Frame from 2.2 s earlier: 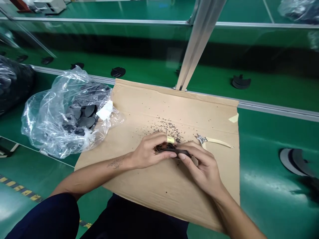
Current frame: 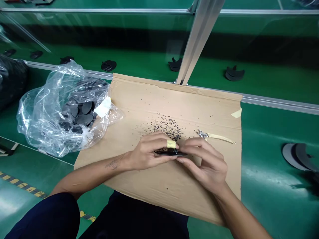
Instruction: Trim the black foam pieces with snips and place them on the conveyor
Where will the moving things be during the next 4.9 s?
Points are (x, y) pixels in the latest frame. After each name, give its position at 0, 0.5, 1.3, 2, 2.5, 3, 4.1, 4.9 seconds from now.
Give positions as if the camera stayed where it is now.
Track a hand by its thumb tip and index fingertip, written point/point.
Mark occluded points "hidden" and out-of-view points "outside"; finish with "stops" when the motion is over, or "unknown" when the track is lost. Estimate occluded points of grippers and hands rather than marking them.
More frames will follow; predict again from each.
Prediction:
cream-handled snips: (205, 136) (205, 136) (206, 138) (189, 143) (188, 146) (189, 147) (174, 165) (189, 146)
black curved piece with disc: (170, 153) (168, 163) (165, 139) (166, 139) (166, 141) (167, 143) (177, 147) (174, 146)
left hand: (179, 159)/(181, 149) (178, 160)/(176, 157) (170, 139)/(171, 131) (171, 144)/(174, 136) (172, 146)/(176, 139) (172, 147)/(176, 140) (169, 143)/(178, 141) (168, 143)/(178, 137)
right hand: (179, 155)/(178, 148) (179, 159)/(176, 156) (204, 145)/(213, 134) (189, 149)/(187, 134) (189, 150)/(188, 138) (188, 151)/(186, 140) (183, 153)/(176, 152) (190, 143)/(188, 137)

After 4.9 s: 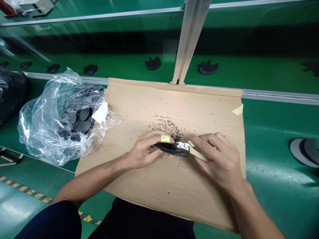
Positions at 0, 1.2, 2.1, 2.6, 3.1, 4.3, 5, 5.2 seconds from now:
cream-handled snips: (188, 148) (202, 137) (201, 137) (204, 137) (199, 138) stops
black curved piece with disc: (172, 149) (167, 137) (137, 79) (127, 72) hidden (109, 69) stops
black curved foam piece: (153, 64) (153, 64) (153, 64) (153, 64) (152, 65) (183, 147) (182, 152) (183, 151)
black foam disc: hidden hidden hidden hidden hidden (97, 115) (172, 142) (168, 138)
left hand: (166, 146)/(176, 140) (166, 138)/(168, 133) (134, 72)/(138, 75) (136, 61)/(134, 61) (153, 64)/(149, 62) (104, 121)/(101, 104) (175, 148)/(178, 130) (169, 141)/(165, 123)
right hand: (189, 145)/(187, 138) (203, 138)/(198, 134) (195, 139)/(201, 129) (199, 137)/(203, 130) (206, 135)/(203, 127) (183, 149)/(180, 141) (182, 150)/(181, 150) (184, 146)/(181, 144)

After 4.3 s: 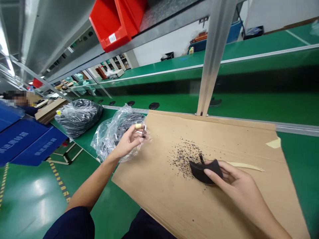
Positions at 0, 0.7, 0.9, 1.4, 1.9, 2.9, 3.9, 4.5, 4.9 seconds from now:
black curved foam piece: (205, 171) (206, 176) (206, 175) (202, 180) (201, 181) (197, 171) (194, 178) (194, 174) (190, 182)
black foam disc: (141, 133) (194, 163) (190, 158) (193, 165) (199, 170) (189, 167) (191, 175) (190, 171) (188, 179)
left hand: (145, 138)/(144, 127) (197, 169)/(199, 153) (191, 161)/(188, 145) (193, 164)/(198, 158) (194, 167)/(204, 158) (198, 172)/(199, 162) (196, 175)/(201, 169) (189, 176)/(203, 168) (197, 176)/(199, 178)
right hand: (204, 168)/(202, 164) (203, 170)/(204, 173) (206, 168)/(203, 168) (203, 170)/(206, 180) (200, 171)/(202, 181) (202, 173)/(195, 168) (204, 180)/(194, 167) (204, 177)/(195, 169) (198, 180)/(196, 171)

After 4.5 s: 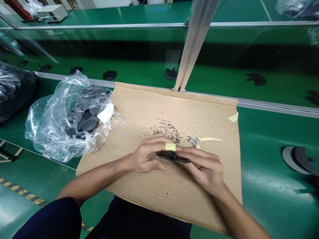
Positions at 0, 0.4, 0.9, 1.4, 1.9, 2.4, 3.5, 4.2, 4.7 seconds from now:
cream-handled snips: (196, 142) (196, 142) (196, 142) (192, 141) (196, 142) (189, 150) (190, 145) (173, 166) (191, 148)
black curved foam piece: (173, 157) (168, 165) (171, 152) (168, 148) (167, 145) (167, 146) (167, 148) (173, 151) (175, 152)
black foam disc: (169, 155) (166, 163) (169, 151) (166, 146) (164, 143) (164, 144) (165, 147) (172, 149) (171, 149)
left hand: (168, 167)/(183, 151) (176, 160)/(177, 160) (178, 161)/(185, 151) (172, 147)/(177, 141) (171, 146)/(175, 140) (172, 150)/(176, 142) (172, 152)/(182, 141) (170, 147)/(176, 144) (166, 148)/(177, 143)
right hand: (181, 157)/(174, 152) (176, 162)/(175, 153) (184, 155)/(184, 152) (196, 147)/(195, 136) (198, 149)/(192, 135) (187, 153)/(186, 140) (189, 145)/(191, 138) (182, 155)/(176, 155) (192, 146)/(190, 141)

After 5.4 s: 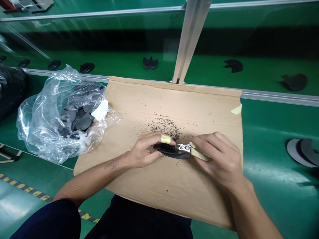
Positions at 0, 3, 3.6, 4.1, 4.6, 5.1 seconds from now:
cream-handled snips: (190, 149) (203, 138) stops
black curved foam piece: (173, 151) hidden (102, 60) stops
black curved foam piece: (150, 64) (144, 61) (183, 151) (185, 143) (184, 144) (183, 150)
black foam disc: (169, 148) hidden (102, 59) stops
black foam disc: hidden hidden hidden (84, 115) (102, 109) (160, 133)
left hand: (168, 148)/(175, 143) (139, 53)/(137, 52) (174, 157)/(175, 137) (90, 116)/(86, 108) (101, 91)/(115, 100) (167, 122)/(169, 117)
right hand: (190, 145)/(187, 140) (198, 139)/(201, 130) (180, 151)/(180, 142) (184, 144)/(182, 138) (183, 142)/(182, 144) (182, 148)/(182, 152)

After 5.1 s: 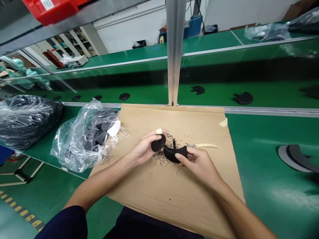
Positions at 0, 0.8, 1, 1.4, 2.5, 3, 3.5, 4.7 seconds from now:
cream-handled snips: (194, 146) (194, 146) (194, 146) (194, 146) (194, 146) (194, 146) (189, 147) (180, 152)
black curved foam piece: (175, 153) (173, 158) (172, 158) (171, 153) (170, 159) (167, 157) (166, 151) (163, 153)
black foam disc: (159, 143) (172, 150) (171, 150) (167, 151) (167, 157) (164, 155) (163, 149) (162, 152)
left hand: (163, 133)/(165, 130) (169, 149)/(171, 142) (169, 149)/(169, 143) (171, 153)/(170, 139) (170, 159)/(173, 151) (171, 160)/(172, 151) (168, 151)/(171, 144) (169, 155)/(170, 148)
right hand: (175, 153)/(177, 158) (173, 154)/(174, 160) (173, 153)/(173, 160) (174, 155)/(170, 156) (175, 160)/(167, 151) (172, 161)/(165, 152) (191, 156)/(193, 143) (182, 154)/(180, 147)

